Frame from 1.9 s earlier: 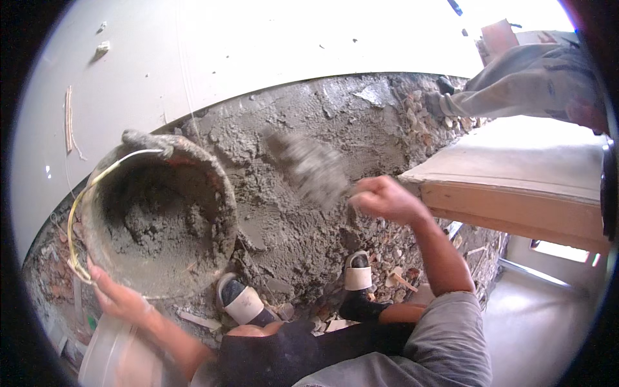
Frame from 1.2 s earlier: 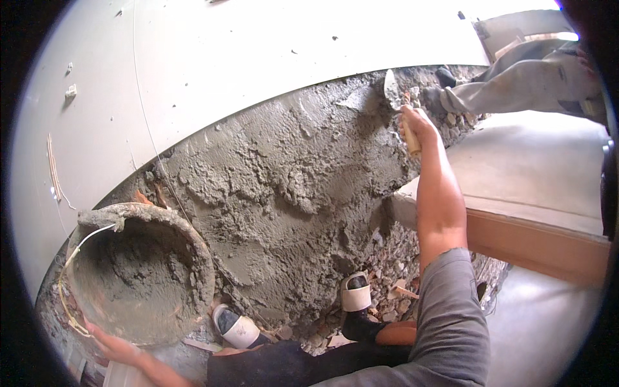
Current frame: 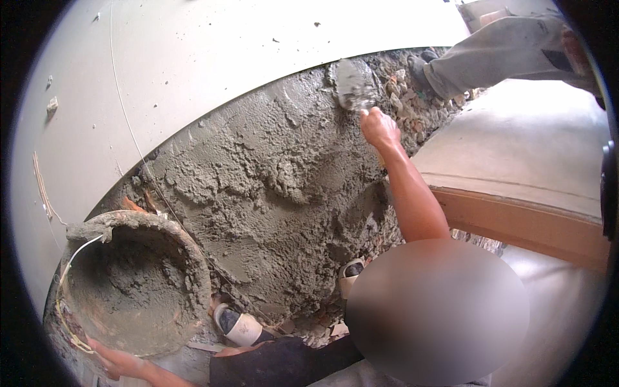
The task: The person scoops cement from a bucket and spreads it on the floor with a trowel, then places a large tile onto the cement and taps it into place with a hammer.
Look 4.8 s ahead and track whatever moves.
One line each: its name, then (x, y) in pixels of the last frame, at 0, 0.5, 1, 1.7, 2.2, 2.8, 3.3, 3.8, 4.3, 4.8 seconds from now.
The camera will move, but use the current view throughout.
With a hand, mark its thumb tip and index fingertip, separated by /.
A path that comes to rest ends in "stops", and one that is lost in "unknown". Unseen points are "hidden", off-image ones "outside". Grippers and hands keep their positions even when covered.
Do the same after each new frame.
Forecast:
steel trowel with wooden handle: (356, 92) (384, 148) (387, 119) (358, 103) (326, 205) (163, 206) (187, 310) (335, 241) (374, 207) (359, 190)
white cement bucket with yellow handle: (133, 283) (136, 279) (135, 281) (134, 281) (134, 275) (146, 258) (160, 283) (131, 278) (122, 279) (118, 277)
left hand: (88, 341)/(87, 337) (91, 337)/(88, 329) (89, 338)/(86, 330) (87, 340)/(84, 336) (84, 334)/(82, 329) (100, 321)/(97, 305) (132, 355)/(119, 332) (86, 333)/(84, 324) (77, 326)/(82, 321) (75, 321)/(80, 317)
right hand: (366, 115)/(373, 118) (383, 157)/(376, 163) (383, 130)/(381, 137) (367, 119)/(366, 132) (346, 227)/(357, 229) (210, 224)/(215, 213) (232, 333)/(229, 319) (351, 297)/(355, 290) (379, 243)/(381, 238) (377, 214)/(376, 221)

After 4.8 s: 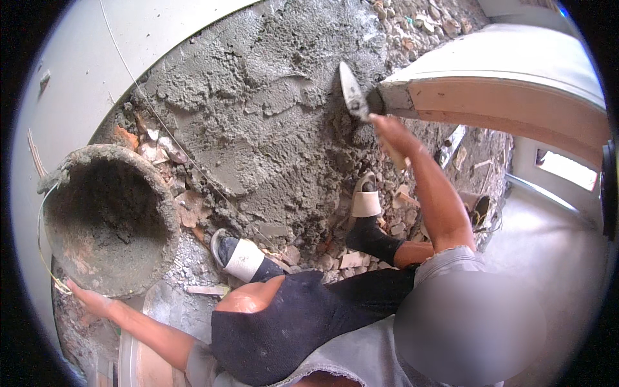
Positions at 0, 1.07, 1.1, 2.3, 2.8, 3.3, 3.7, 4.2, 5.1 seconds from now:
steel trowel with wooden handle: (355, 99) (245, 133) (222, 124) (167, 235) (320, 155) (270, 117) (222, 97) (216, 112) (188, 65)
white cement bucket with yellow handle: (110, 221) (121, 195) (119, 192) (129, 200) (109, 214) (105, 220) (120, 220) stops
left hand: (65, 278)/(74, 278) (60, 263)/(62, 250) (59, 259)/(62, 246) (82, 281)/(80, 263) (60, 270)/(67, 265) (64, 291)/(71, 279) (158, 331)/(150, 329) (233, 342)/(225, 337) (223, 343)/(216, 338)
right hand: (376, 121)/(376, 132) (307, 172)/(320, 166) (291, 159)/(303, 150) (225, 245)/(222, 231) (365, 197)/(368, 183) (316, 123)/(324, 110) (276, 76)/(261, 70) (265, 87)/(254, 84) (221, 50)/(233, 43)

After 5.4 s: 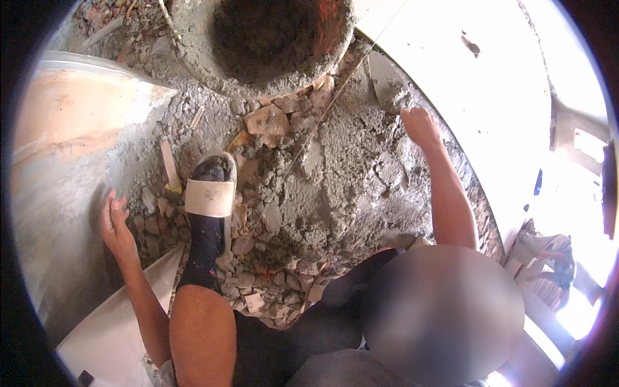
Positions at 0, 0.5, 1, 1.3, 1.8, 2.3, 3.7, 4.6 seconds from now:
steel trowel with wooden handle: (390, 84) (402, 88) (382, 115) (355, 132) (323, 168) (397, 116) (306, 242) (322, 224)
right hand: (405, 109)/(411, 121) (426, 126)/(418, 120) (410, 149)/(410, 149) (385, 167)/(381, 164) (359, 193)/(358, 189) (413, 141)/(408, 147) (331, 263)/(336, 262) (343, 251)/(352, 249)

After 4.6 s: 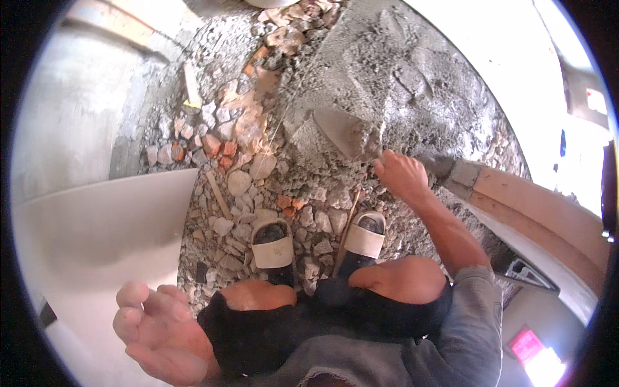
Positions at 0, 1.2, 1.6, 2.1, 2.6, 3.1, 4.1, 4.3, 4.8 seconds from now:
steel trowel with wooden handle: (350, 135) (410, 215) (416, 282) (408, 287) (415, 305) (451, 230) (296, 79) (286, 124) (246, 153)
white cement bucket with yellow handle: (271, 3) (271, 3) outside (238, 3) (228, 8) (270, 39) (268, 81) (280, 87) (267, 101)
left hand: (127, 355)/(123, 308) outside outside (174, 1)/(172, 3) (159, 12)/(159, 4) outside/(198, 5) (240, 21)/(225, 19) (260, 37)/(242, 29) (227, 90)/(225, 72)
right hand: (377, 164)/(388, 166) (417, 251)/(419, 255) (415, 310)/(417, 315) (384, 298)/(381, 306) (385, 320)/(386, 321) (444, 281)/(452, 272) (305, 134)/(312, 116) (309, 157)/(316, 143) (259, 185)/(267, 171)

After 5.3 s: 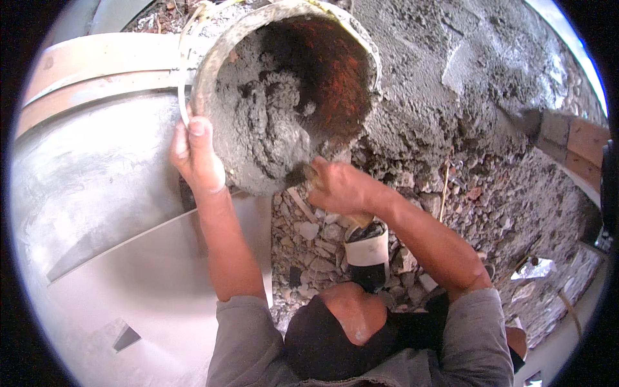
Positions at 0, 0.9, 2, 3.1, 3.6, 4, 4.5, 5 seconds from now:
steel trowel with wooden handle: (290, 155) (478, 133) (310, 64) (272, 133) (540, 197) (291, 47) (279, 75) (311, 104)
white cement bucket with yellow handle: (285, 97) (280, 72) (297, 77) (276, 89) (263, 68) (285, 77) (294, 79) (309, 74)
left hand: (194, 119)/(202, 114) (189, 40)/(189, 39) (232, 15)/(234, 20) (170, 79)/(178, 69) (170, 59)/(176, 54) (193, 60)/(192, 48) (216, 51)/(215, 36) (232, 67)/(237, 58)
right hand: (311, 190)/(316, 164) (503, 204)/(505, 185) (349, 101)/(350, 76) (312, 183)/(316, 165) (543, 248)/(551, 234) (347, 91)/(347, 67) (336, 113)/(328, 84) (344, 150)/(343, 141)

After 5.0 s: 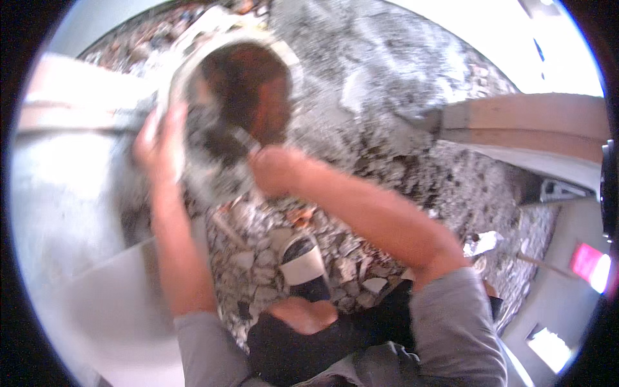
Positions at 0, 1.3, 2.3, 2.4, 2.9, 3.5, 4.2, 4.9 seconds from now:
steel trowel with wooden handle: (232, 140) (452, 241) (492, 325) (471, 335) (433, 347) (485, 307) (492, 328) (477, 327)
white cement bucket with knotted yellow handle: hidden (473, 316) (473, 316) (473, 316) (446, 325) (467, 304) (462, 303) (462, 303)
left hand: (172, 106)/(174, 99) (509, 62)/(486, 45) (406, 112)/(396, 101) (444, 160)/(436, 150) (448, 302)/(430, 299) (456, 280)/(444, 285) outside (499, 296)/(496, 294)
right hand: (264, 177)/(261, 170) (441, 285)/(444, 279) (469, 339)/(468, 344) (447, 346)/(445, 352) (417, 352)/(412, 352) (480, 315)/(481, 316) (479, 346)/(478, 347) (461, 340)/(460, 334)

